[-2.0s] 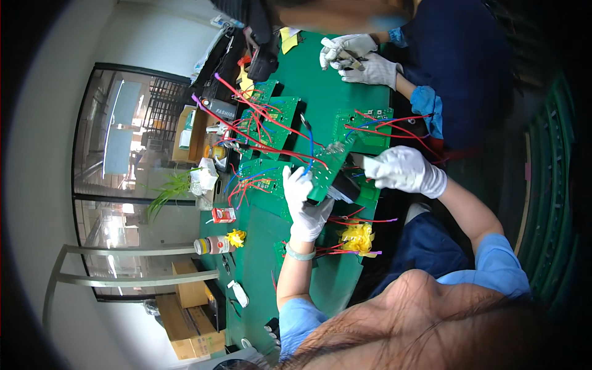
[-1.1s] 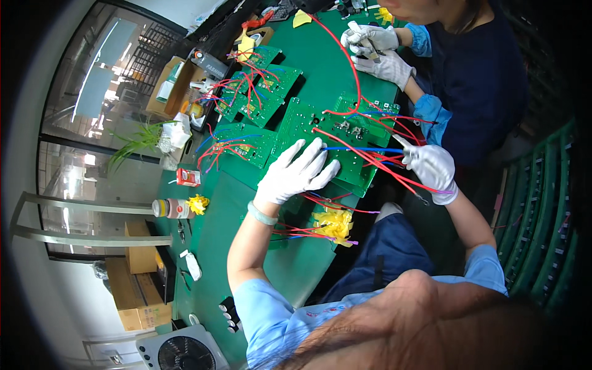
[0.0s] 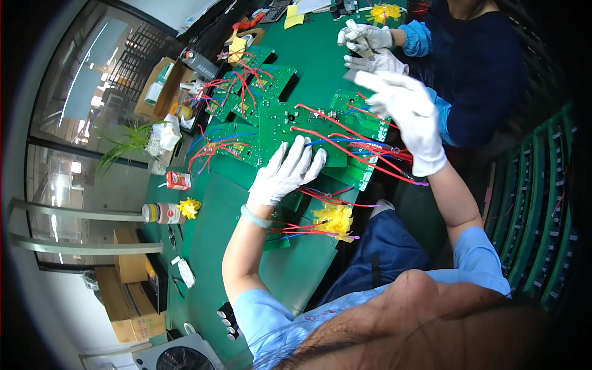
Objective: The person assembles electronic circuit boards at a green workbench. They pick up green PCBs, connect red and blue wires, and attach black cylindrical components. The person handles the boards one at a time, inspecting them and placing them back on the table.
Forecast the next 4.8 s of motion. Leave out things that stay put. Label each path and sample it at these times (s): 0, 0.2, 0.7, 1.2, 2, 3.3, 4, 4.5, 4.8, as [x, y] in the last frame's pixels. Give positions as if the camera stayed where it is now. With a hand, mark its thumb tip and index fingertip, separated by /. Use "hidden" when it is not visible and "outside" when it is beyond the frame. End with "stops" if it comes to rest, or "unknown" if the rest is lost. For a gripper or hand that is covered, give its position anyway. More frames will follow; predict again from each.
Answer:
green circuit board with red and blue wires: [301, 134] [315, 123] [328, 117] [329, 117] [326, 118] [323, 119] [326, 88] hidden hidden
green circuit board with black capacitors and wires: [228, 320] [228, 320] [228, 320] [228, 320] [228, 320] [228, 320] [228, 320] [228, 320] [241, 315]
small knife with white wrapped handle: [360, 100] [356, 102] hidden hidden hidden hidden hidden [324, 190] [267, 264]
left hand: [310, 158]/[322, 150] [316, 149]/[331, 139] [320, 142]/[338, 133] [321, 144]/[337, 131] [320, 144]/[333, 130] [320, 143]/[336, 133] [300, 180]/[314, 156] [213, 318]/[206, 315] [242, 314]/[230, 305]
right hand: [387, 97]/[378, 79] [367, 117]/[365, 105] [361, 109]/[365, 96] [356, 107]/[362, 96] [357, 106]/[359, 97] [356, 103]/[359, 97] [354, 76]/[350, 68] [339, 200]/[340, 188] [289, 281]/[274, 267]

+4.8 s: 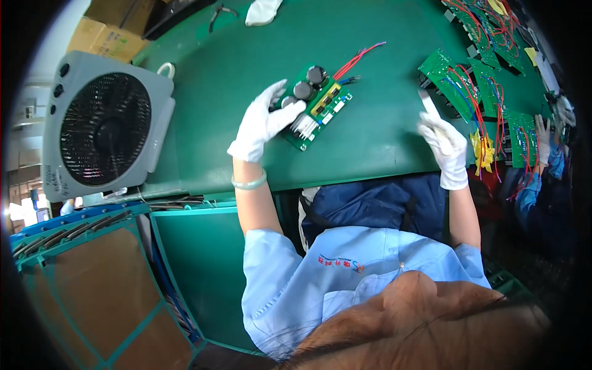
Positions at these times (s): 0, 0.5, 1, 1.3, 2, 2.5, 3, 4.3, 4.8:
green circuit board with black capacitors and wires: [310, 106] [337, 115] [341, 118] [342, 118] [337, 115] [335, 117] [328, 116] [333, 122] [330, 117]
small knife with white wrapped handle: [429, 105] [426, 120] [430, 127] [430, 125] [412, 129] [384, 162] hidden [383, 152] [363, 156]
left hand: [297, 106]/[281, 84] [316, 96]/[316, 77] [324, 110]/[325, 95] [323, 110]/[325, 96] [301, 108]/[309, 92] [308, 105]/[315, 92] [313, 97]/[318, 94] [305, 98]/[310, 95] [294, 86]/[311, 91]
right hand: [427, 140]/[428, 114] [424, 133]/[427, 108] [425, 134]/[422, 122] [427, 134]/[422, 121] [411, 143]/[405, 127] [385, 169]/[377, 163] [379, 167]/[374, 163] [382, 147]/[378, 130] [375, 147]/[367, 131]

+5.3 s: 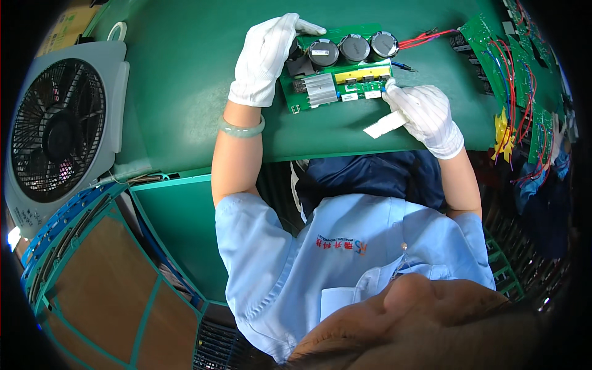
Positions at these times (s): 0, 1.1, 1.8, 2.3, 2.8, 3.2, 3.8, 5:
small knife with white wrapped handle: [386, 125] [363, 116] [425, 89] [369, 85] [359, 86] [361, 85] [369, 85] [396, 69]
left hand: [293, 17]/[318, 31] [298, 29]/[317, 37] [302, 42]/[318, 30] [297, 44]/[315, 32] [297, 46]/[312, 33] [293, 32]/[313, 25] [290, 30]/[310, 16] [275, 16]/[300, 25]
right hand: [393, 105]/[389, 88] [373, 122]/[364, 103] [427, 109]/[434, 90] [400, 104]/[385, 79] [386, 105]/[376, 85] [392, 97]/[378, 82] [400, 103]/[388, 77] [419, 94]/[412, 61]

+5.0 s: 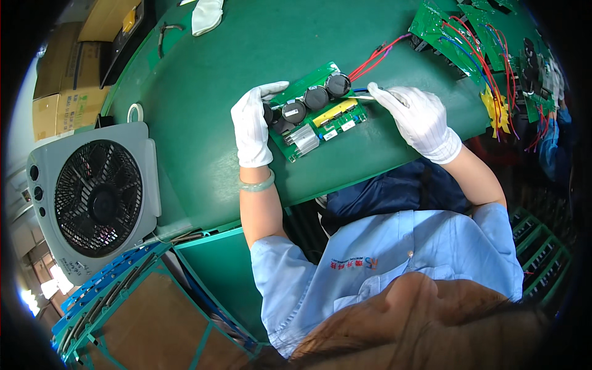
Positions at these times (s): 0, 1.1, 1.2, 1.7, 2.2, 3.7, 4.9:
green circuit board with black capacitors and wires: [313, 111] [307, 115] [307, 112] [287, 116] [282, 115] [271, 110] [274, 113]
small knife with white wrapped handle: [366, 97] [359, 99] [361, 98] [353, 96] [485, 64] [387, 91] [391, 90]
left hand: [256, 88]/[280, 86] [251, 92]/[272, 89] [246, 89]/[268, 85] [234, 93]/[258, 89] [230, 95]/[252, 90] stops
right hand: [395, 110]/[375, 85] [376, 105]/[370, 90] [377, 104]/[369, 90] [368, 104]/[362, 89] [486, 80]/[468, 65] [398, 109]/[386, 109] [403, 110]/[394, 110]

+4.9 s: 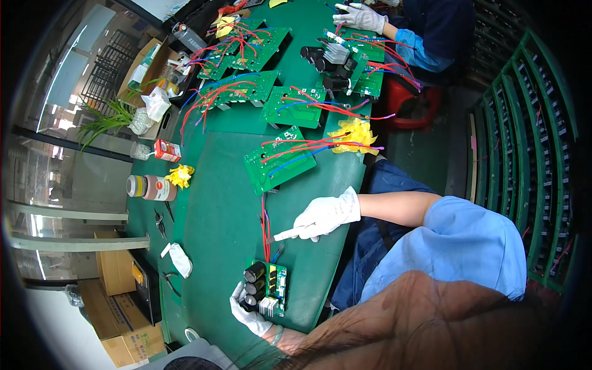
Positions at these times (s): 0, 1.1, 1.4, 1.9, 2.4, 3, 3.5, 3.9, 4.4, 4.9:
green circuit board with black capacitors and wires: [265, 289] [264, 289] [264, 289] [266, 288] [271, 289] [273, 282] [270, 288] [271, 289] [277, 282] [276, 282]
small knife with white wrapped handle: [288, 234] [291, 241] [290, 241] [289, 241] [288, 240] [294, 214] [302, 240] [306, 287] [264, 265] [254, 262]
left hand: [229, 298]/[239, 285] [230, 299]/[240, 286] [229, 301]/[239, 286] [231, 299]/[240, 287] [235, 304]/[241, 292] [259, 296]/[242, 283] [252, 299]/[243, 284] [237, 299]/[236, 283] [250, 283]/[243, 269] [248, 279]/[244, 267]
right hand: [304, 236]/[304, 238] [303, 245]/[304, 241] [302, 244]/[305, 241] [303, 243]/[305, 241] [302, 241]/[307, 239] [303, 217]/[300, 217] [308, 239]/[300, 240] [312, 286]/[302, 287] [269, 256]/[256, 264] [262, 249]/[244, 260]

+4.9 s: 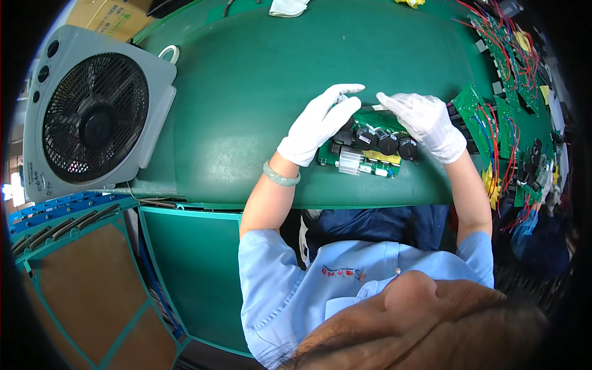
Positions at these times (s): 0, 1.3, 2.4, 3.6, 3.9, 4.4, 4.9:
small knife with white wrapped handle: [378, 107] [389, 197] [398, 197] [413, 161] [412, 159] [409, 158] [447, 195]
left hand: [357, 106]/[360, 93] [359, 132]/[355, 101] [353, 127]/[350, 119] [349, 123]/[347, 115] [350, 122]/[348, 114] [345, 119]/[346, 113] [349, 122]/[347, 115]
right hand: [399, 115]/[383, 96] [397, 201]/[389, 194] [401, 202]/[399, 195] [413, 167]/[415, 158] [414, 165]/[416, 157] [405, 170]/[412, 163] [388, 189]/[408, 195]

